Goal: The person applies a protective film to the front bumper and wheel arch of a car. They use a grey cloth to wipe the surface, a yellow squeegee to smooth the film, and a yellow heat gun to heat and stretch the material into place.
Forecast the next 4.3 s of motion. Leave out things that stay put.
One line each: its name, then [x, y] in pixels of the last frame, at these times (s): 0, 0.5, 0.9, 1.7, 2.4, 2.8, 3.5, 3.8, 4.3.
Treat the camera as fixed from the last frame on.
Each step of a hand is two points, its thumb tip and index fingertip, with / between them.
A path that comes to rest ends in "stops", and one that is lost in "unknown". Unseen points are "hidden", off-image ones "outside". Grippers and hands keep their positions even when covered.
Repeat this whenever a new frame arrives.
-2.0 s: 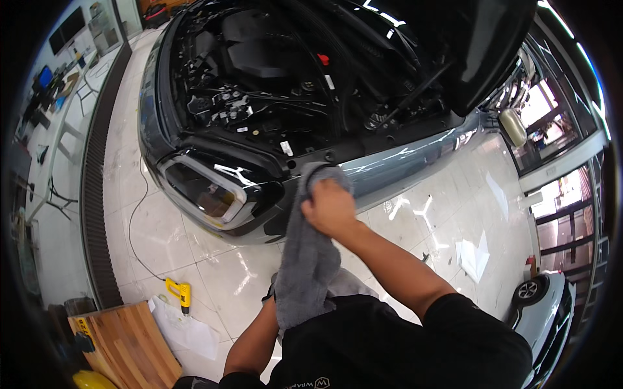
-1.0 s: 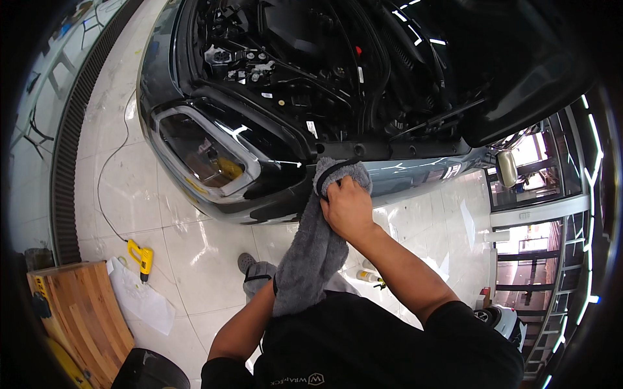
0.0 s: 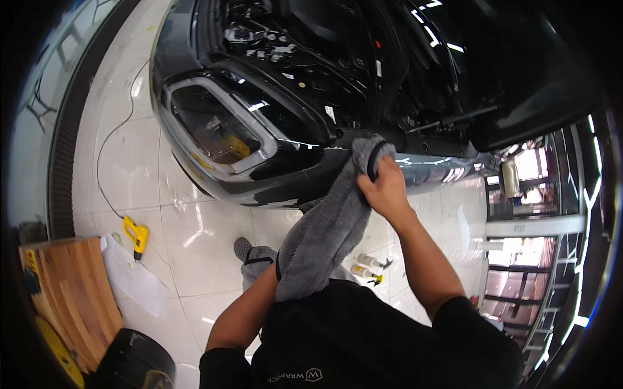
grey microfiber cloth: [329, 222] [335, 220] [326, 223] [361, 218] [418, 209] [380, 217] [411, 208] [434, 203] [386, 216]
left hand: [333, 245]/[333, 225] [337, 241]/[339, 222] [332, 247]/[334, 229] [350, 240]/[350, 229] unknown
right hand: [358, 176]/[367, 169] [364, 176]/[372, 167] [329, 176]/[338, 164] [377, 176]/[385, 165] [432, 175]/[436, 163] [378, 175]/[386, 163] [408, 172]/[410, 162] [437, 172]/[441, 162] [369, 177]/[369, 172]

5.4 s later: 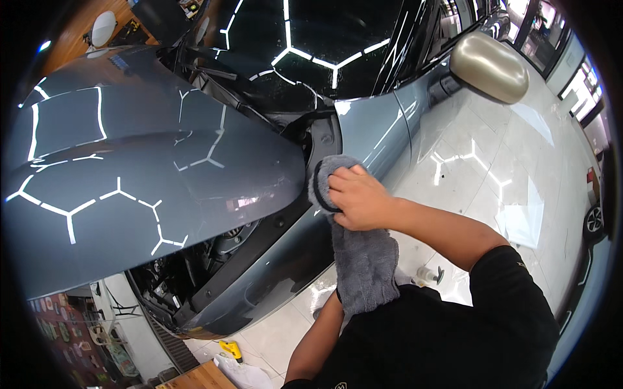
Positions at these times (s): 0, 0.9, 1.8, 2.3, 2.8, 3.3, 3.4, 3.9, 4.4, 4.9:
grey microfiber cloth: [362, 243] [382, 227] [245, 330] [286, 314] [364, 248] [395, 162] [398, 160] [478, 140] [479, 79] [483, 92]
yellow squeegee: hidden hidden hidden hidden hidden hidden hidden hidden [379, 275] [349, 283]
right hand: [339, 216]/[336, 202] [363, 193]/[357, 161] [202, 335]/[194, 327] [238, 317]/[226, 301] [336, 237]/[323, 213] [350, 107]/[348, 87] [380, 111]/[379, 87] [550, 95]/[543, 82] [474, 37]/[475, 23] [392, 268]/[378, 236]

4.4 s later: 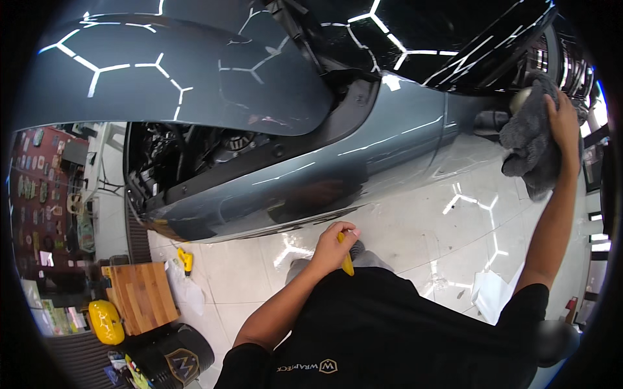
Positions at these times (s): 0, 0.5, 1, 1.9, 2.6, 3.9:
yellow squeegee: [346, 255] [313, 244] [396, 138] [352, 160] [241, 189] [161, 215]
left hand: [358, 234]/[355, 229] [327, 225]/[316, 212] [252, 236]/[258, 221] [242, 267]/[252, 260] [219, 260]/[225, 253] [147, 218]/[147, 214]
right hand: [548, 95]/[555, 85] [359, 251]/[363, 214] [392, 141]/[403, 134] [350, 158]/[360, 160] [234, 195]/[248, 187] [159, 217]/[167, 214]

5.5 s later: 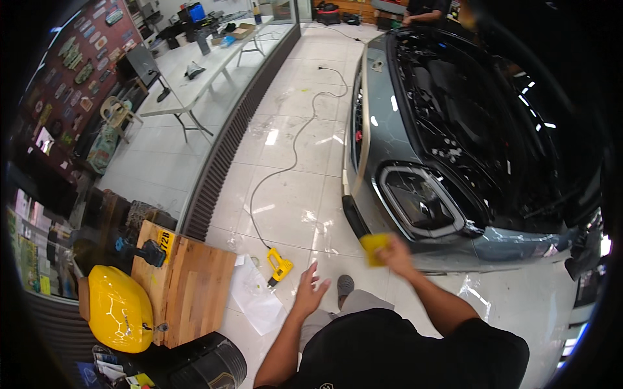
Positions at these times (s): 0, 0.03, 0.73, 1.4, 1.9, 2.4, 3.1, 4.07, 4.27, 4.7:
yellow squeegee: [377, 249] [355, 258] hidden hidden hidden hidden hidden hidden hidden hidden
left hand: [323, 280]/[314, 269] [327, 272]/[317, 260] [269, 272]/[272, 277] [251, 148]/[252, 155] [247, 95]/[252, 96] [272, 58]/[273, 61] [320, 20]/[320, 22] [348, 45]/[353, 45] [349, 46]/[353, 46] [357, 42]/[357, 45]
right hand: [378, 254]/[378, 243] [356, 262]/[353, 249] [295, 185]/[292, 180] [295, 91]/[295, 93] [338, 91]/[340, 96] [325, 54]/[327, 56] [335, 61]/[334, 63] [315, 45]/[314, 46] [311, 52]/[309, 55] [310, 76]/[309, 79]

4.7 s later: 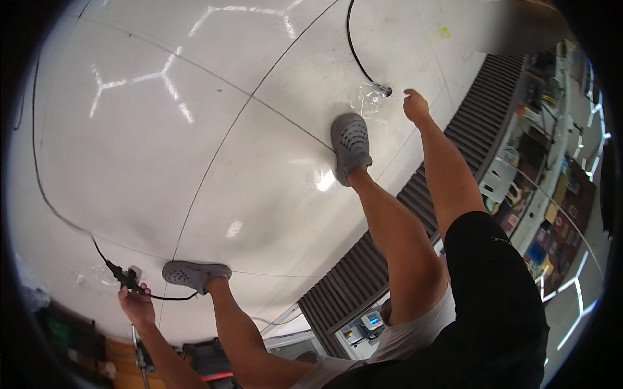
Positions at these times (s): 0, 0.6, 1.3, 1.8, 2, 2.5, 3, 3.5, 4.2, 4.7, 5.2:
black extension cord socket with white adapter: [128, 279] [599, 194] outside outside outside outside stops
black heat gun power plug: [386, 90] [465, 128] hidden [535, 7] [536, 7] outside outside outside hidden hidden hidden
right hand: [404, 98]/[404, 91] [462, 126]/[457, 137] unknown

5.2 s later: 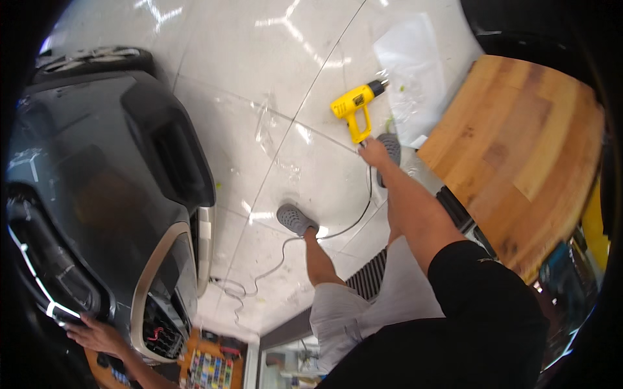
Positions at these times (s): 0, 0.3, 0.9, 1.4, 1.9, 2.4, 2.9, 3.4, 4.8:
yellow heat gun: [356, 107] [362, 108] outside hidden hidden hidden hidden hidden hidden
left hand: [88, 314]/[68, 317] [80, 328]/[64, 334] [104, 319]/[83, 331] [102, 306]/[86, 323] [72, 143]/[75, 160] unknown
right hand: [357, 153]/[362, 146] [351, 132]/[358, 123] outside unknown

